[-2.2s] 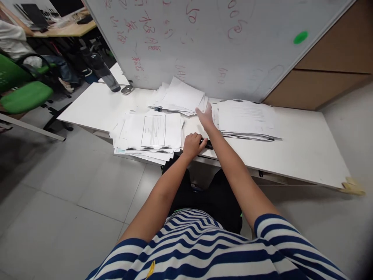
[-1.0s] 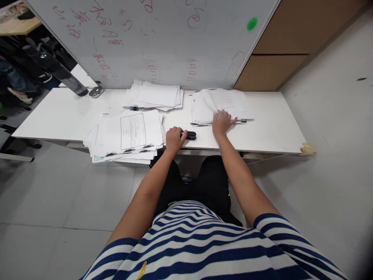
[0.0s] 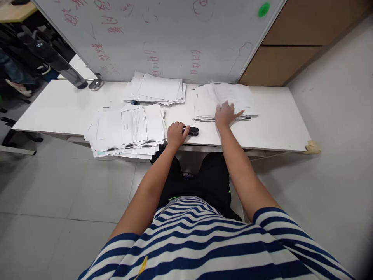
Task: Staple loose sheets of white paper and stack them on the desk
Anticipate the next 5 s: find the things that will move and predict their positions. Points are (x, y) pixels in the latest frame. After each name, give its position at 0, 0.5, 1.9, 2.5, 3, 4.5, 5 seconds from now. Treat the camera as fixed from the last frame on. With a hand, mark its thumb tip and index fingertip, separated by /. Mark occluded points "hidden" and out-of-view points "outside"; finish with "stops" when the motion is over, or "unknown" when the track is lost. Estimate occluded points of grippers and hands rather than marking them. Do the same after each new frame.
small blank paper set: (230, 96) hidden (214, 129) (225, 144) (222, 151) (210, 143) (208, 144)
left hand: (188, 126)/(185, 128) (193, 128)/(186, 117) (209, 133)/(207, 134) (202, 135)/(194, 121) (188, 131)/(186, 124) (197, 119)/(193, 118) (197, 119)/(191, 115)

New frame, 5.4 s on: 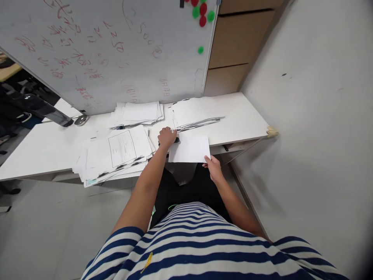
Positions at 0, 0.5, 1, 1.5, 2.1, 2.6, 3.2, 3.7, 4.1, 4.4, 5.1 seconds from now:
small blank paper set: (190, 149) (199, 146) (211, 131) (206, 134) (198, 137) (142, 111) stops
left hand: (175, 130)/(171, 129) (176, 129)/(172, 129) (176, 130)/(172, 130) (173, 127)/(171, 129) (173, 140)/(171, 137) (177, 139)/(171, 138) stops
right hand: (204, 155)/(203, 157) (219, 151)/(218, 153) (234, 143)/(233, 144) (227, 146)/(226, 146) (216, 149)/(215, 150) (156, 110)/(158, 115) (180, 121)/(183, 114) (184, 125)/(189, 116) (186, 124)/(189, 117) (189, 121)/(190, 118) (193, 124)/(192, 117)

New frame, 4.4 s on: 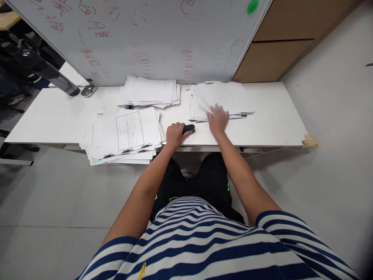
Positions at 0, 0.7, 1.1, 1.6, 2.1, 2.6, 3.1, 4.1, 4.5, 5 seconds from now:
large blank paper set: (220, 99) (220, 99) (219, 99) (219, 99) (218, 90) (215, 113) (207, 111) (213, 124) (224, 135) (217, 140)
left hand: (191, 131)/(184, 127) (192, 131)/(185, 127) (191, 131)/(185, 127) (191, 131)/(185, 127) (188, 127)/(180, 117) (190, 122)/(185, 122) (198, 125)/(196, 123) (202, 140)/(201, 137) (209, 146)/(207, 145) (215, 154)/(211, 151)
right hand: (209, 112)/(211, 106) (213, 115)/(214, 106) (211, 117)/(212, 107) (211, 111)/(211, 108) (234, 110)/(231, 122) (266, 127)/(244, 118) (221, 131)/(217, 128) (238, 148)/(236, 143) (247, 164)/(234, 155) (221, 165)/(221, 161)

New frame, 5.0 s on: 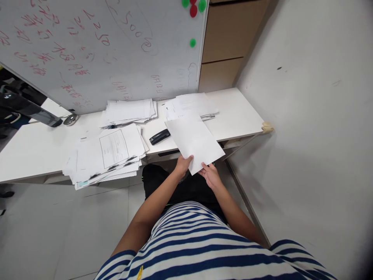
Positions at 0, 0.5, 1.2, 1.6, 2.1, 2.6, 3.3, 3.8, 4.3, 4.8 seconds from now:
large blank paper set: (195, 142) (213, 146) (201, 154) (202, 156) (194, 159) (196, 156) (195, 157) (195, 157) (189, 160) (190, 157)
left hand: (194, 154)/(192, 152) (165, 137)/(159, 131) (167, 142)/(164, 138) (167, 142)/(164, 138) (167, 142)/(164, 138) (168, 142)/(165, 137) (165, 122)/(158, 121) (172, 126)/(165, 121) (169, 127)/(159, 122) (166, 126)/(159, 124)
right hand: (202, 162)/(202, 159) (228, 163)/(228, 160) (225, 163)/(224, 160) (225, 164)/(224, 162) (219, 162)/(217, 160) (221, 157)/(219, 157) (219, 157)/(217, 156) (219, 156)/(218, 157) (213, 166)/(211, 165) (213, 171)/(211, 173)

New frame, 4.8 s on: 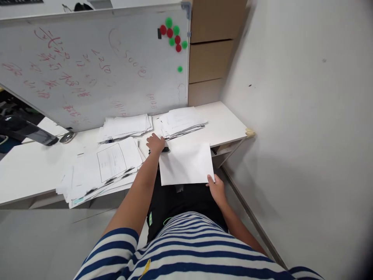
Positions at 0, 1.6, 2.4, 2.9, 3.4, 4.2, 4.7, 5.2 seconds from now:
large blank paper set: (186, 164) (184, 148) (110, 164) stops
left hand: (162, 137)/(155, 136) (158, 151)/(162, 156) (162, 150)/(159, 145) (162, 149)/(158, 144) (162, 149)/(158, 144) (162, 150)/(158, 144) (162, 149)/(158, 144) (159, 148)/(155, 143)
right hand: (208, 175)/(207, 178) (206, 153)/(206, 153) (129, 165)/(133, 159) (173, 127)/(180, 120) (184, 128)/(186, 117) (179, 124)/(182, 121) (182, 122)/(185, 120) (182, 123)/(186, 120)

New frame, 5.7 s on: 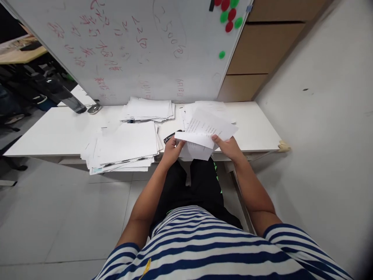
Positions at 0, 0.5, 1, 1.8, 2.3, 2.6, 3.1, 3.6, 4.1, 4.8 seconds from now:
black stapler: (169, 138) (169, 138) (169, 138) (169, 138) (169, 138) (169, 138) (179, 139) (180, 141) stops
small printed paper set: (204, 133) (202, 136) (202, 135) (195, 137) (190, 131) (210, 143) (220, 157) (204, 156) (198, 155) (198, 156)
left hand: (185, 140)/(183, 137) (191, 139)/(188, 135) (194, 134)/(194, 133) (190, 141)/(187, 137) (190, 141)/(189, 139) (200, 140)/(195, 135) (181, 142)/(177, 139) (182, 144)/(180, 140) (183, 136)/(181, 135) (186, 133)/(182, 129)
right hand: (213, 136)/(212, 130) (210, 141)/(209, 134) (202, 142)/(205, 137) (203, 143)/(204, 140) (213, 148)/(214, 149) (211, 160)/(213, 156) (229, 171)/(229, 169) (220, 165)/(218, 163) (215, 160)/(213, 160) (215, 161)/(213, 162)

